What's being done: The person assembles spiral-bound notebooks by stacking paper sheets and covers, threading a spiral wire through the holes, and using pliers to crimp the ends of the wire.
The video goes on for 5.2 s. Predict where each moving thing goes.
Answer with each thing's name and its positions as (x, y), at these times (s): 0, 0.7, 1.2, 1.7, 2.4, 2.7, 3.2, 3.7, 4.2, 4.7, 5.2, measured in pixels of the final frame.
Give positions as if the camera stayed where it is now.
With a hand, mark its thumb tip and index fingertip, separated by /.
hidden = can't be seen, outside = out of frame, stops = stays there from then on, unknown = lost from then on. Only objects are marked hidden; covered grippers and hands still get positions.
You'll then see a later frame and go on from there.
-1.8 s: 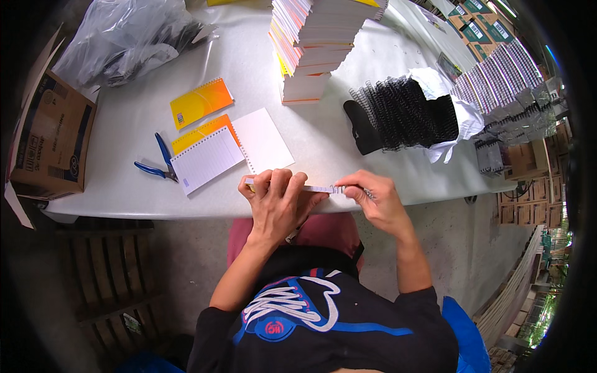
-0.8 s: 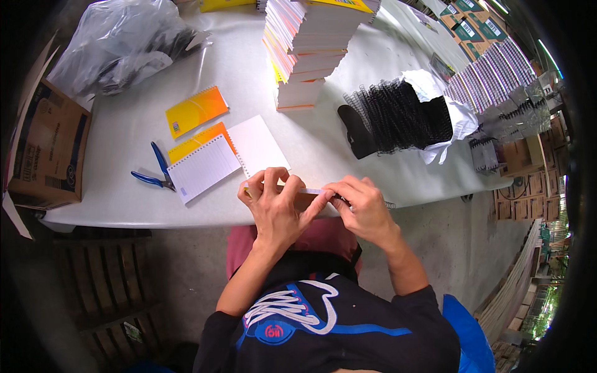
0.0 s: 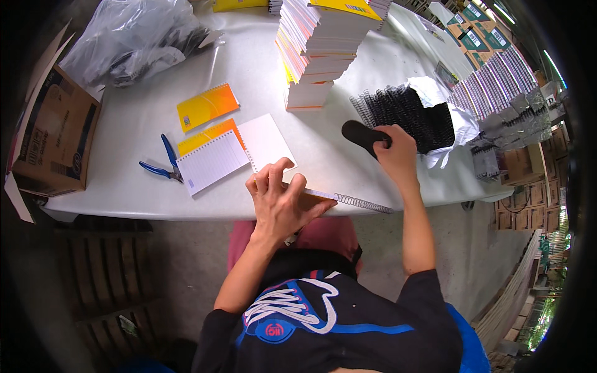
yellow-orange notebook: (303, 197) (299, 200) (302, 196) (307, 194) (304, 187) (303, 187) (312, 182) (312, 182) (302, 186) (305, 191) (309, 189)
black spiral coil: (364, 204) (356, 215) (339, 208) (362, 220) (358, 214) (360, 205) (367, 189) (350, 190) (362, 203) (352, 203) (370, 210)
black rubber pad: (366, 137) (375, 195) (369, 216) (350, 198) (343, 181) (338, 164) (318, 142) (318, 142) (314, 130) (382, 202) (365, 186)
left hand: (328, 203)/(300, 189) (328, 211)/(299, 195) (330, 208)/(302, 191) (328, 208)/(300, 191) (325, 199)/(296, 184) (325, 199)/(297, 183) (333, 188)/(311, 174) (321, 185)/(311, 174) (329, 198)/(299, 174) (330, 199)/(298, 186) (330, 201)/(303, 186)
right hand: (379, 143)/(378, 129) (345, 199)/(343, 188) (353, 210)/(351, 208) (341, 196)/(337, 192) (336, 183)/(332, 179) (336, 170)/(332, 162) (334, 194)/(341, 176) (337, 182)/(338, 176) (324, 150)/(326, 130) (359, 194)/(358, 192) (352, 187)/(350, 181)

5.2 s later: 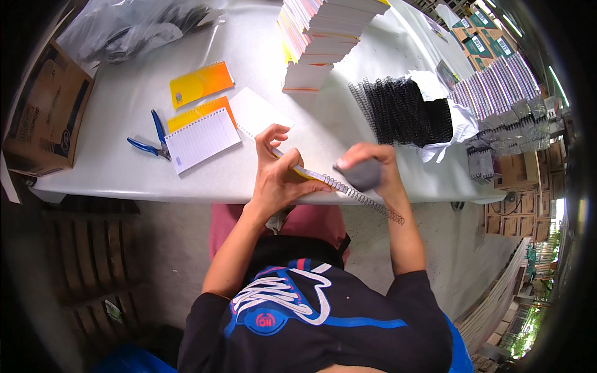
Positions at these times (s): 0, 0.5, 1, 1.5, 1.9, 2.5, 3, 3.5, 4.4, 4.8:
yellow-orange notebook: (301, 173) (297, 170) (287, 167) (299, 172) (301, 166) (221, 183) (150, 205) (98, 215) (120, 174) (119, 182)
black spiral coil: (364, 199) (325, 181) (341, 192) (328, 183) (317, 158) (221, 173) (138, 204) (90, 206) (125, 167) (120, 173)
black rubber pad: (361, 173) (354, 188) (313, 180) (306, 156) (338, 122) stops
blue-handled pliers: (154, 141) (154, 141) (154, 141) (154, 141) (154, 141) (154, 141) (154, 141) (154, 141) (203, 170) (162, 204)
left hand: (323, 187)/(296, 170) (321, 191)/(291, 155) (315, 186)/(276, 146) (320, 191)/(280, 144) (280, 153)/(271, 151) (222, 178)/(216, 166) (172, 202)/(158, 189) (101, 235)/(97, 228) (158, 180)/(145, 181) (155, 184)/(140, 183)
right hand: (347, 174)/(345, 167) (337, 177)/(331, 170) (318, 167)/(308, 161) (310, 157)/(301, 147) (356, 142)/(370, 102) (251, 180)/(248, 163) (188, 182)/(178, 181) (166, 123)/(161, 126) (208, 203)/(230, 171) (199, 208)/(167, 178)

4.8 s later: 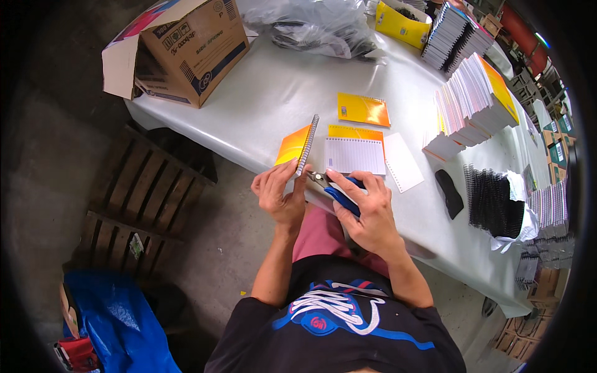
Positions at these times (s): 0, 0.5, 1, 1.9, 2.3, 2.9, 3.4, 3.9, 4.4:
yellow-orange notebook: (294, 149) (292, 146) (296, 145) (293, 148) (298, 150) (280, 105) (273, 109) stops
black spiral coil: (307, 145) (303, 143) (309, 142) (309, 145) (311, 145) (265, 97) (257, 104) stops
blue-handled pliers: (338, 190) (350, 180) (355, 187) (333, 182) (332, 198) (441, 213) (453, 214) stops
stack of punched lined pages: (355, 156) (355, 156) (355, 156) (355, 156) (355, 156) (355, 156) (363, 156) (337, 150) (333, 142)
yellow back cover with barcode and white reverse: (404, 162) (404, 162) (404, 162) (404, 162) (404, 162) (404, 162) (404, 168) (369, 167) (410, 157)
left hand: (304, 169)/(295, 161) (301, 168)/(291, 161) (301, 170)/(293, 161) (303, 177)/(299, 165) (298, 174)/(298, 166) (274, 118)/(266, 105) (345, 173)/(342, 139) (324, 143)/(333, 139) (309, 150)/(318, 148)
right hand: (340, 209)/(333, 172) (339, 208)/(354, 179) (338, 217)/(339, 194) (330, 202)/(327, 173) (332, 198)/(318, 195) (427, 228)/(439, 209) (392, 179)/(414, 156) (388, 170)/(385, 172) (421, 162)/(425, 161)

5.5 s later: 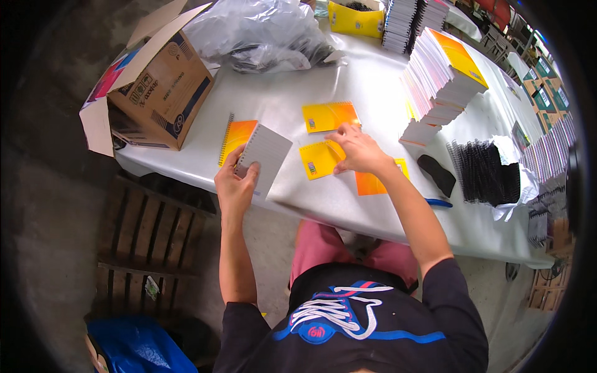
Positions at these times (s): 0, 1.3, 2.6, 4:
stack of punched lined pages: (264, 159) (304, 173) (288, 172) (304, 185)
yellow-orange front cover: (323, 158) (308, 175) (287, 172) (299, 161)
yellow-orange front cover: (329, 117) (333, 121) (355, 141) (355, 141)
stack of punched pages: (329, 118) (333, 123) (355, 144) (355, 144)
left hand: (256, 164)/(245, 146) (289, 181)/(304, 162) (273, 178)/(282, 153) (284, 173)/(285, 166)
right hand: (341, 166)/(334, 142) (337, 126)/(333, 104) (373, 181)/(362, 154) (328, 197)/(320, 185)

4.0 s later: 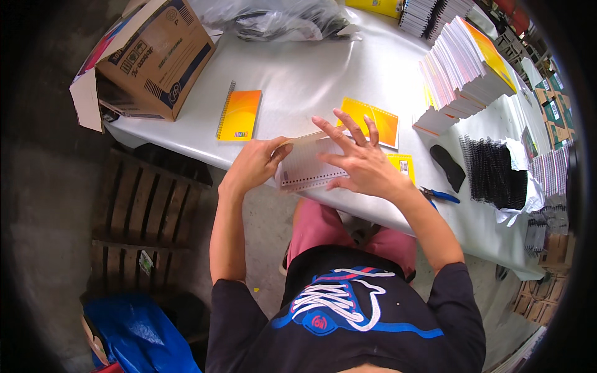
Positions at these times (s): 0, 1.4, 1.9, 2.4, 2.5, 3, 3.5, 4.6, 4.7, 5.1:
stack of punched lined pages: (312, 165) (311, 164) (310, 164) (309, 167) (308, 167) (314, 166) (317, 162) (325, 160) stops
yellow-orange front cover: (308, 137) hidden (310, 138) (317, 140) (316, 139) (295, 146) (308, 143) (322, 154) stops
yellow-orange front cover: (371, 122) (371, 122) (371, 122) (371, 122) (371, 122) (371, 122) (371, 122) (306, 51) (331, 70) (369, 138)
loose lined sheets: hidden hidden hidden hidden hidden (314, 154) (374, 91) (372, 116) (367, 120) (376, 118)
right hand: (335, 179)/(328, 165) (339, 177)/(332, 171) (339, 175)/(334, 171) (336, 170)/(337, 167) (335, 168)/(334, 164) (335, 142)/(332, 139) (410, 91)/(409, 85) (394, 104)/(390, 100) (385, 106)/(382, 103) (378, 136)/(393, 110)

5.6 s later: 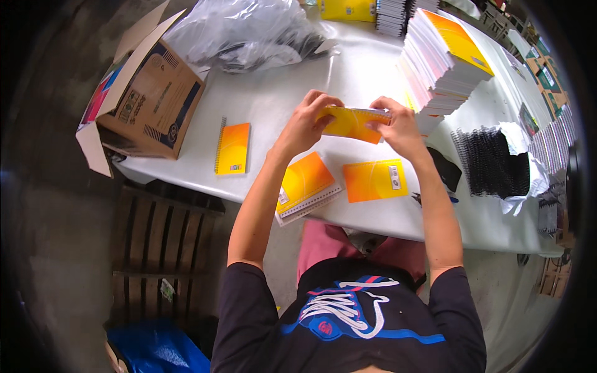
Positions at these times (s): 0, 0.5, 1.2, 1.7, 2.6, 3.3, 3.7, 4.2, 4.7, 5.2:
stack of punched lined pages: (307, 188) (307, 188) (289, 174) (298, 185) (304, 201) (369, 209) (375, 199) (388, 212) (378, 206) (376, 206)
yellow back cover with barcode and white reverse: (375, 180) (375, 180) (375, 180) (375, 180) (380, 187) (326, 156) stops
yellow-orange front cover: (304, 182) (304, 182) (289, 174) (299, 187) (306, 205) (352, 203) (376, 202) (388, 216) stops
black spiral coil: hidden hidden hidden hidden hidden (462, 154) (460, 164) (425, 220) (432, 210) (419, 215)
left hand: (333, 122)/(340, 108) (318, 143)/(306, 103) (272, 184)/(273, 164) (287, 194)/(281, 164) (305, 206)/(288, 193) (355, 211)/(353, 199) (350, 205)/(361, 185) (403, 216)/(370, 200) (398, 209)/(378, 199) (400, 211)/(379, 200)
right hand: (371, 126)/(371, 113) (361, 116)/(354, 102) (379, 208)/(377, 164) (324, 187)/(316, 145) (380, 197)/(386, 168) (460, 133)/(459, 132) (465, 148)/(464, 147) (429, 219)/(419, 199) (423, 206)/(418, 199) (410, 209)/(403, 207)

